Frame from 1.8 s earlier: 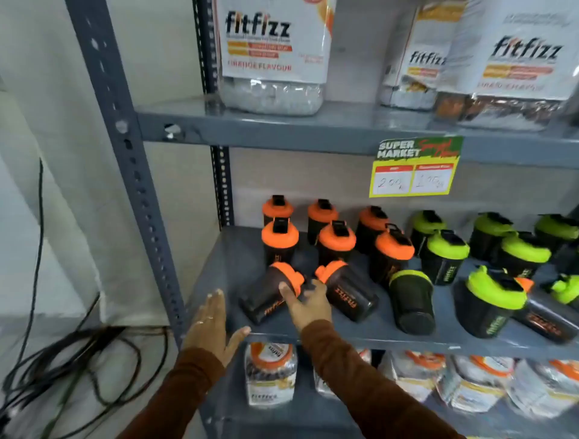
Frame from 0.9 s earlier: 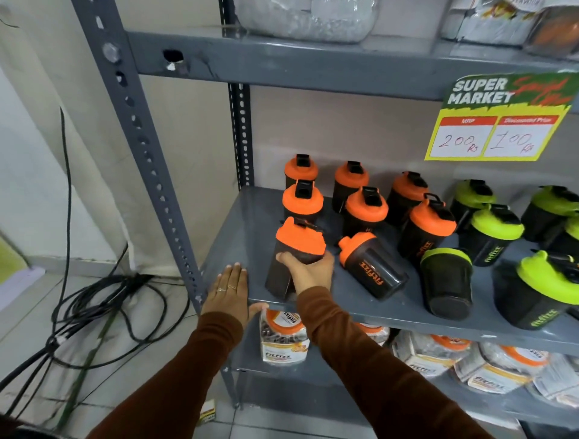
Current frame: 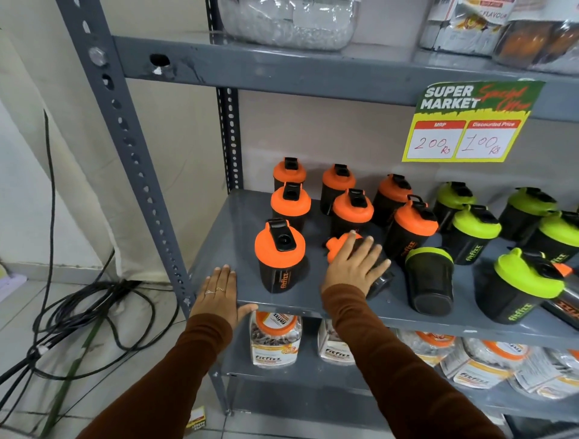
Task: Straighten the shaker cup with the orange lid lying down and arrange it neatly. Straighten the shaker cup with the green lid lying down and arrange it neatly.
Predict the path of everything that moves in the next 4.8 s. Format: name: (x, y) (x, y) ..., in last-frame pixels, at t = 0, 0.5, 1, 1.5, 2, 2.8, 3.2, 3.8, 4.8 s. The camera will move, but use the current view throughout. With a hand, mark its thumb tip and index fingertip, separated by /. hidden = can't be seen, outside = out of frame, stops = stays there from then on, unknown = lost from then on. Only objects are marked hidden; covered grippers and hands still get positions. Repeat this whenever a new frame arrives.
black shaker cup with orange lid: (358, 262) (349, 254) (347, 258) stops
black shaker cup with green lid: (430, 281) (430, 281) (430, 281) (445, 264) (518, 249) outside stops
black shaker cup with orange lid: (565, 295) (565, 295) (565, 295) (565, 295) (565, 295) outside outside outside (559, 246)
left hand: (256, 300)/(232, 265) (256, 298)/(231, 264) (298, 337)/(281, 318) (412, 324)/(391, 290) (442, 316)/(404, 315) (463, 318)/(410, 297) (458, 316)/(409, 302) (456, 314)/(407, 308) (411, 311)/(381, 312)
right hand: (335, 272)/(351, 243) (340, 279)/(371, 246) (356, 285)/(393, 253) (431, 276)/(460, 253) (502, 270)/(551, 232) (561, 318)/outside (576, 325)/outside outside (508, 281)/(531, 251)

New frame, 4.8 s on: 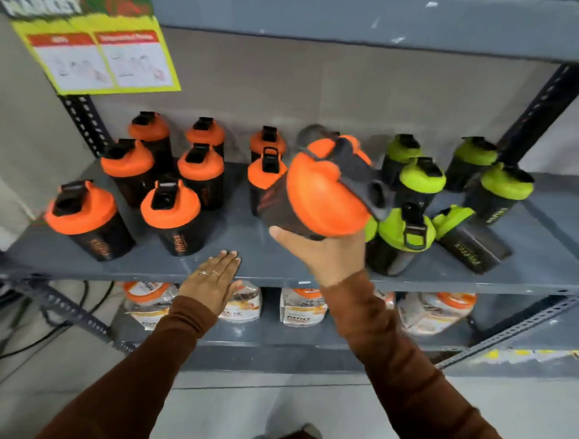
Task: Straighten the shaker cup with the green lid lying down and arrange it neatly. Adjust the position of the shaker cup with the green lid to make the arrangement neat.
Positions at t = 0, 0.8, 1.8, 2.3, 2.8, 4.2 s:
black shaker cup with green lid: (402, 241) (402, 241) (402, 241) (402, 241) (407, 234) (448, 232)
black shaker cup with orange lid: (324, 190) (272, 223) stops
black shaker cup with green lid: (472, 240) (472, 240) (471, 226) (484, 234) (498, 238) (515, 238)
left hand: (241, 268)/(229, 271) (266, 285)/(265, 268) (340, 275)/(301, 261) (401, 293)/(363, 271) (431, 248)/(376, 239) (449, 254)/(417, 219)
right hand: (271, 231)/(300, 198) (312, 282)/(321, 279) (456, 247)/(496, 217) (458, 254)/(513, 229) (474, 259)/(517, 228) (490, 263)/(537, 235)

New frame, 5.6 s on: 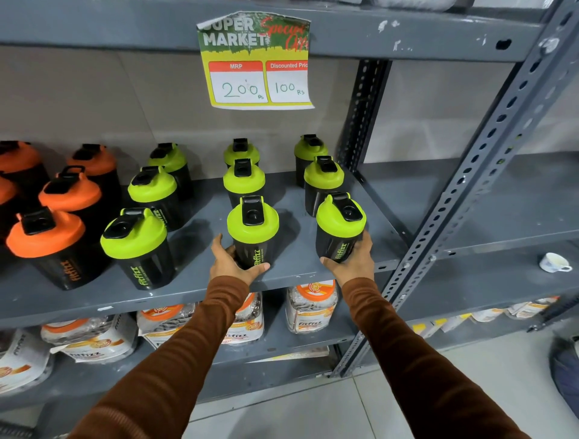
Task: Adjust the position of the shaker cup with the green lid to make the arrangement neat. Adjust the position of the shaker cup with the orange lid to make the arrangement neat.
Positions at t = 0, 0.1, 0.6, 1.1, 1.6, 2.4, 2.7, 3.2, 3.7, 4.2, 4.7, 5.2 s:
black shaker cup with green lid: (138, 249) (138, 249) (138, 249) (138, 249) (138, 248) (145, 246) (145, 247) (148, 248) (147, 247) (155, 245) stops
left hand: (270, 265)/(224, 235) (271, 267)/(227, 237) (271, 267)/(229, 240) (256, 270)/(218, 238) (178, 270)/(112, 261) (173, 271)/(134, 255) (179, 288)/(125, 250) (175, 281)/(119, 251) (132, 279)/(106, 263) (90, 273)/(29, 251) (88, 275)/(39, 250) (70, 289)/(53, 257)
right hand: (321, 261)/(356, 230) (321, 260)/(357, 230) (324, 259)/(360, 232) (316, 256)/(348, 240) (232, 270)/(280, 231) (233, 265)/(272, 238) (232, 277)/(275, 237) (235, 271)/(275, 242) (203, 278)/(244, 257) (123, 278)/(186, 247) (128, 276)/(175, 252) (125, 278)/(173, 255)

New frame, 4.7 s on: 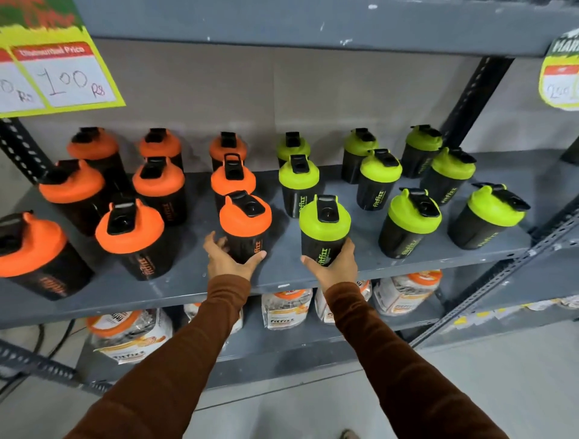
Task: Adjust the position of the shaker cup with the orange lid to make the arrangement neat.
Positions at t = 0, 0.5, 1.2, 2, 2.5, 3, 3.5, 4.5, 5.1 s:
black shaker cup with orange lid: (137, 240) (137, 240) (137, 240) (137, 240) (137, 240) (137, 240) (146, 242) (162, 250) (159, 252)
black shaker cup with orange lid: (245, 227) (245, 235) (246, 237) (244, 240) (245, 240) (243, 243) (247, 236) (246, 238) (237, 242)
left hand: (264, 255)/(218, 231) (256, 267)/(230, 239) (251, 274)/(230, 246) (249, 277)/(231, 249) (249, 278)/(233, 249) (181, 272)/(154, 268) (158, 273)/(128, 248) (169, 284)/(143, 255) (80, 282)/(36, 286)
right hand: (304, 257)/(336, 236) (302, 259)/(335, 239) (303, 261)/(334, 241) (301, 267)/(330, 242) (303, 270)/(331, 241) (232, 296)/(272, 256) (225, 267)/(270, 238) (223, 271)/(264, 244) (139, 300)/(192, 255)

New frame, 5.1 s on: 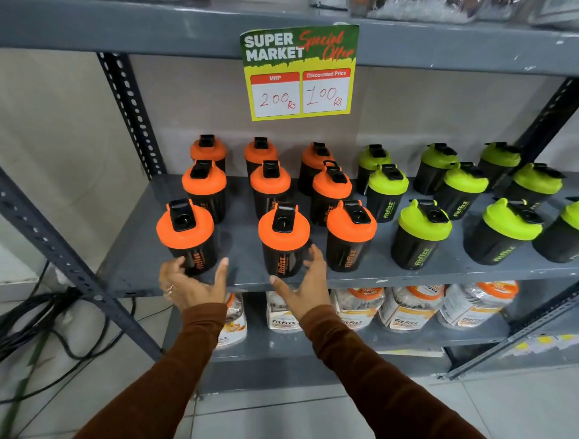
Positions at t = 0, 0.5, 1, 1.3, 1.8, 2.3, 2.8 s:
black shaker cup with orange lid: (188, 237) (201, 237) (202, 242) stops
left hand: (227, 259)/(187, 261) (219, 260)/(189, 238) (221, 274)/(194, 245) (219, 276)/(190, 252) (220, 280)/(188, 253) stops
right hand: (270, 280)/(308, 245) (269, 269)/(301, 245) (270, 271)/(299, 249) (271, 272)/(296, 251) (272, 278)/(296, 254) stops

